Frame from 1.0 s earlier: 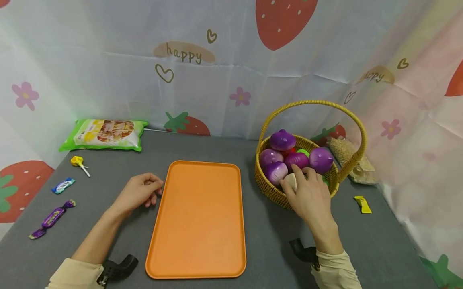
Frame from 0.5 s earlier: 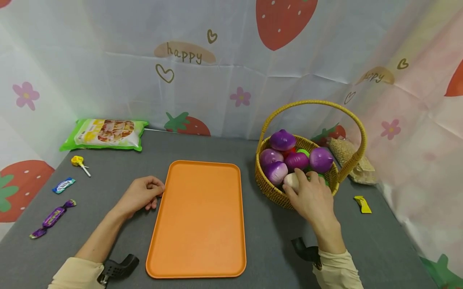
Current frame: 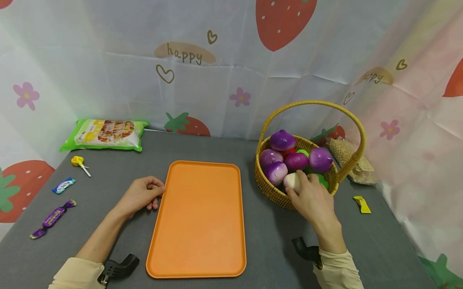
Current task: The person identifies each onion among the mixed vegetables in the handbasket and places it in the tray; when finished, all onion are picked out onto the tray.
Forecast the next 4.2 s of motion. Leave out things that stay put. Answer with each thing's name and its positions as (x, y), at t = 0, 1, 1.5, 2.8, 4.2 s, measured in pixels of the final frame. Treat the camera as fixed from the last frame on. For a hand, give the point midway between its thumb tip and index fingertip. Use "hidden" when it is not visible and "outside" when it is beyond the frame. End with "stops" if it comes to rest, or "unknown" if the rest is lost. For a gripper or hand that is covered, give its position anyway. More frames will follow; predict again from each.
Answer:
white and purple onion: (295, 183) (242, 193) (216, 221) stops
right hand: (286, 177) (238, 191) (215, 219) (217, 215) (271, 165)

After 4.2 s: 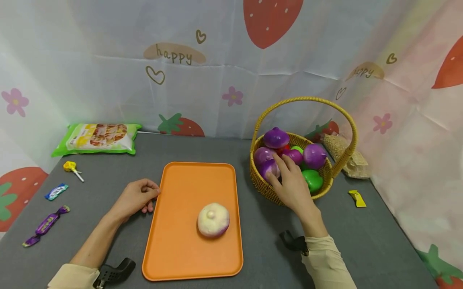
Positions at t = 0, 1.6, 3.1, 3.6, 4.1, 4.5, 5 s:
purple onion with pale base: (271, 170) (253, 168) (219, 197) (216, 197) (214, 198) (198, 200) (198, 200)
right hand: (265, 163) (252, 166) (223, 193) (223, 193) (223, 192) (241, 179) (272, 136)

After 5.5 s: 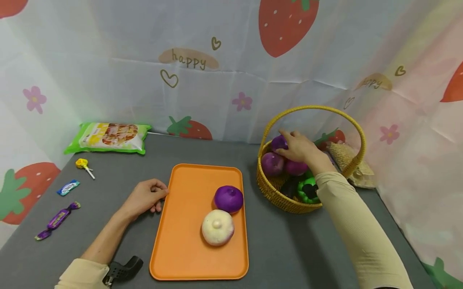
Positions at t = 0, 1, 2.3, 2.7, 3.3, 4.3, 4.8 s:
dark purple onion: (283, 145) (283, 149) (239, 217) (233, 220) (230, 212) stops
right hand: (272, 140) (275, 147) (236, 214) (230, 216) (227, 209) (228, 210) (231, 207)

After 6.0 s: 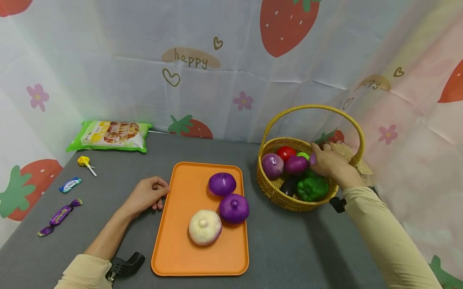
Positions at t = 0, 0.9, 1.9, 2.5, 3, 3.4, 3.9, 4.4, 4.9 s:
light purple onion: (318, 161) (316, 158) (262, 213) (250, 211) (239, 207) (232, 206) (232, 203) stops
right hand: (303, 151) (302, 156) (253, 211) (243, 210) (234, 207) (229, 206) (230, 203) (231, 202) (242, 187)

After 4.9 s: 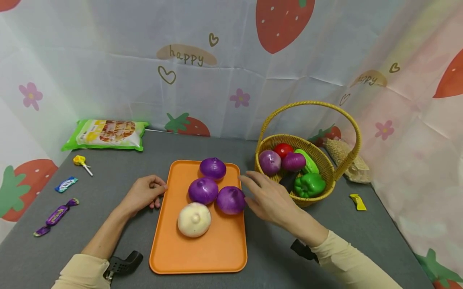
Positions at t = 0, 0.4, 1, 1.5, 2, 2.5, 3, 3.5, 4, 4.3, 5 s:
magenta onion: (294, 161) (293, 162) (293, 162) (292, 161) (293, 159) (271, 169) (236, 213) (225, 228) stops
right hand: (239, 185) (268, 150) (282, 151) (283, 159) (284, 155) (265, 170) (233, 212) (223, 225) (220, 225) (220, 226) (252, 168)

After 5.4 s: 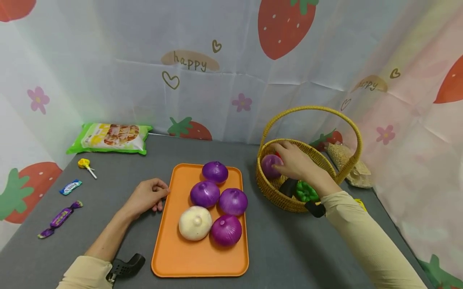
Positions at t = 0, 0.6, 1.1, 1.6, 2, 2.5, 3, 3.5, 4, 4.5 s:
mauve and white onion: (272, 166) (271, 166) (274, 173) (274, 170) (267, 178) (217, 244) (205, 259) (205, 255) stops
right hand: (266, 155) (263, 162) (265, 170) (268, 166) (260, 175) (213, 242) (202, 261) (206, 259) stops

